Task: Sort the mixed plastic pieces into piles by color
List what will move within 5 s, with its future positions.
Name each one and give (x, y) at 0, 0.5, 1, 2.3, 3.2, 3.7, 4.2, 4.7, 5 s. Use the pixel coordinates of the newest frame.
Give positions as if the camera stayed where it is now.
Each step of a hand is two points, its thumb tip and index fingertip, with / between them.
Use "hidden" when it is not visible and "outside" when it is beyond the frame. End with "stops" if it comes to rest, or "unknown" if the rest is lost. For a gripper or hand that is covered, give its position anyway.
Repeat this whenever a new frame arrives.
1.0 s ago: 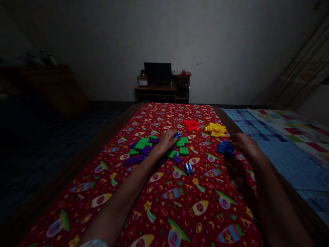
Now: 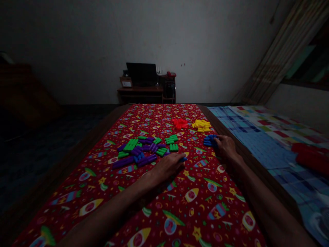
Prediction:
blue plastic block: (184, 159) (188, 154) (206, 138) hidden hidden hidden hidden hidden hidden
blue plastic block: (138, 156) (138, 156) (139, 158) (197, 141) hidden hidden hidden hidden hidden
green plastic block: hidden hidden hidden hidden hidden hidden hidden (162, 147) (178, 136)
left hand: (183, 164)/(186, 160) (183, 161)/(184, 158) (135, 160)/(137, 158) (166, 171)/(172, 161) (129, 142)/(132, 137) (143, 147)/(148, 141) (152, 157)/(156, 145) (152, 158)/(155, 149) (154, 156)/(154, 148)
right hand: (215, 138)/(215, 137) (190, 151)/(186, 150) (209, 136)/(206, 136) (197, 138)/(196, 139) (162, 139)/(161, 135) (156, 154)/(152, 146) (156, 156)/(154, 146) (164, 151)/(164, 146) (179, 139)/(181, 135)

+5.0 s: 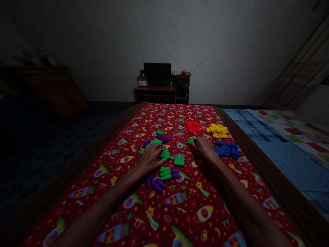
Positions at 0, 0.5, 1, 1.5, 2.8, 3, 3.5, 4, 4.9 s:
green plastic block: (179, 160) (185, 148) (194, 145) hidden hidden hidden hidden hidden hidden
green plastic block: (165, 154) (165, 155) (169, 152) (187, 139) hidden hidden hidden hidden hidden
green plastic block: hidden hidden hidden hidden (177, 149) (184, 141) (191, 143) stops
green plastic block: hidden hidden hidden (159, 145) (169, 150) (165, 149) (166, 150) (171, 148) hidden
left hand: (165, 160)/(165, 151) (164, 158)/(165, 150) (168, 157)/(169, 148) (161, 147)/(161, 140) (170, 150)/(170, 145) (166, 149)/(166, 150) (167, 149)/(167, 147) (170, 151)/(170, 145) (161, 152)/(159, 151)
right hand: (192, 143)/(194, 139) (185, 154)/(182, 147) (174, 153)/(172, 149) (189, 140)/(188, 140) (179, 145)/(179, 148) (185, 138)/(185, 143) (204, 142)/(204, 146) (175, 148)/(174, 150) (173, 155)/(169, 152)

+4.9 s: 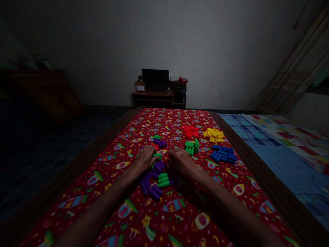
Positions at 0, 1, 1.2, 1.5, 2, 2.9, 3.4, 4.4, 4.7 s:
green plastic block: (157, 156) (193, 144) hidden hidden hidden hidden hidden hidden hidden
green plastic block: hidden (155, 163) (156, 150) (165, 154) (194, 147) hidden hidden hidden hidden
green plastic block: (157, 137) (157, 137) (157, 137) (157, 137) (157, 137) (180, 148) hidden hidden hidden
green plastic block: (163, 180) (163, 180) (163, 180) (163, 180) (163, 180) (163, 180) (164, 166) (185, 146) hidden
left hand: (158, 157)/(157, 156) (156, 165)/(160, 160) (160, 154)/(160, 148) (166, 151)/(164, 146) (154, 139)/(157, 137) (169, 164)/(170, 155) (164, 169)/(164, 171) (144, 155)/(144, 151) (145, 155)/(146, 147)
right hand: (171, 160)/(167, 157) (196, 141)/(194, 144) (183, 141)/(180, 142) (166, 157)/(161, 151) (197, 147)/(193, 146) (182, 150)/(181, 152) (171, 165)/(168, 164) (185, 144)/(188, 141) (182, 143)/(183, 143)

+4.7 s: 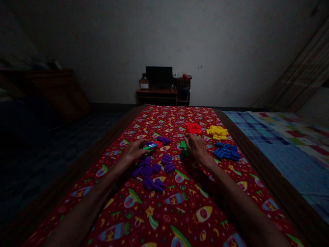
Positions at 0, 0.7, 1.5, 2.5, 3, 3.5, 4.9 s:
blue plastic block: (153, 146) (160, 152) (170, 160) (170, 171) (169, 178) stops
red plastic block: (159, 145) (159, 145) (159, 145) (158, 149) (164, 165) (163, 166) (197, 124)
green plastic block: (147, 148) (166, 150) hidden (186, 152) stops
left hand: (149, 151)/(149, 143) (164, 151)/(162, 147) (166, 167)/(172, 157) (154, 140)/(160, 141) (160, 159)/(165, 151) (155, 158)/(157, 160) (150, 155)/(155, 154)
right hand: (185, 139)/(186, 140) (170, 153)/(166, 151) (179, 156)/(177, 153) (160, 141)/(156, 145) (178, 165)/(172, 158) (166, 167)/(161, 165) (196, 120)/(195, 122)

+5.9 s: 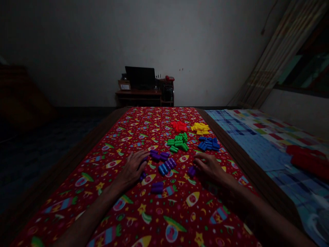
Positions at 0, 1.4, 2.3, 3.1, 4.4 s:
blue plastic block: (163, 169) (206, 139) hidden hidden hidden
purple plastic block: (192, 171) (206, 161) (206, 161) (206, 161) hidden
purple plastic block: (170, 163) (170, 163) (170, 163) (182, 159) (196, 159)
purple plastic block: (164, 156) (164, 156) (164, 156) (164, 156) (162, 164)
left hand: (146, 162)/(151, 154) (144, 162)/(149, 157) (147, 165)/(152, 158) (146, 165)/(152, 158) (159, 167)/(164, 162)
right hand: (196, 161)/(192, 160) (206, 139)/(204, 132) (190, 163)/(185, 160) (182, 167)/(178, 164) (169, 169)/(162, 162)

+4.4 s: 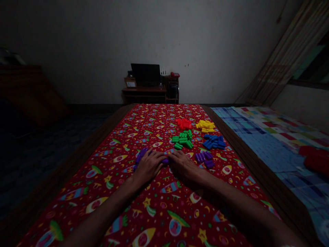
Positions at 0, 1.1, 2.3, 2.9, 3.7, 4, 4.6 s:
purple plastic block: (166, 161) (201, 163) hidden hidden hidden hidden hidden
purple plastic block: (144, 152) (144, 152) (147, 152) (205, 155) hidden hidden hidden
purple plastic block: hidden (141, 160) (141, 160) (158, 161) (196, 165) (197, 166) hidden
purple plastic block: (136, 167) (136, 167) (136, 167) hidden hidden (140, 172) (188, 158)
purple plastic block: hidden hidden hidden (148, 151) (147, 152) (147, 152) (156, 157)
left hand: (163, 163)/(168, 158) (177, 172)/(178, 172) (144, 160)/(143, 156) (156, 162)/(157, 159) (154, 156)/(157, 151) (146, 156)/(147, 148) (161, 158)/(161, 149)
right hand: (173, 166)/(166, 158) (204, 166)/(201, 166) (148, 163)/(145, 155) (212, 153)/(209, 145) (198, 162)/(190, 157) (143, 190)/(140, 181) (193, 159)/(190, 161)

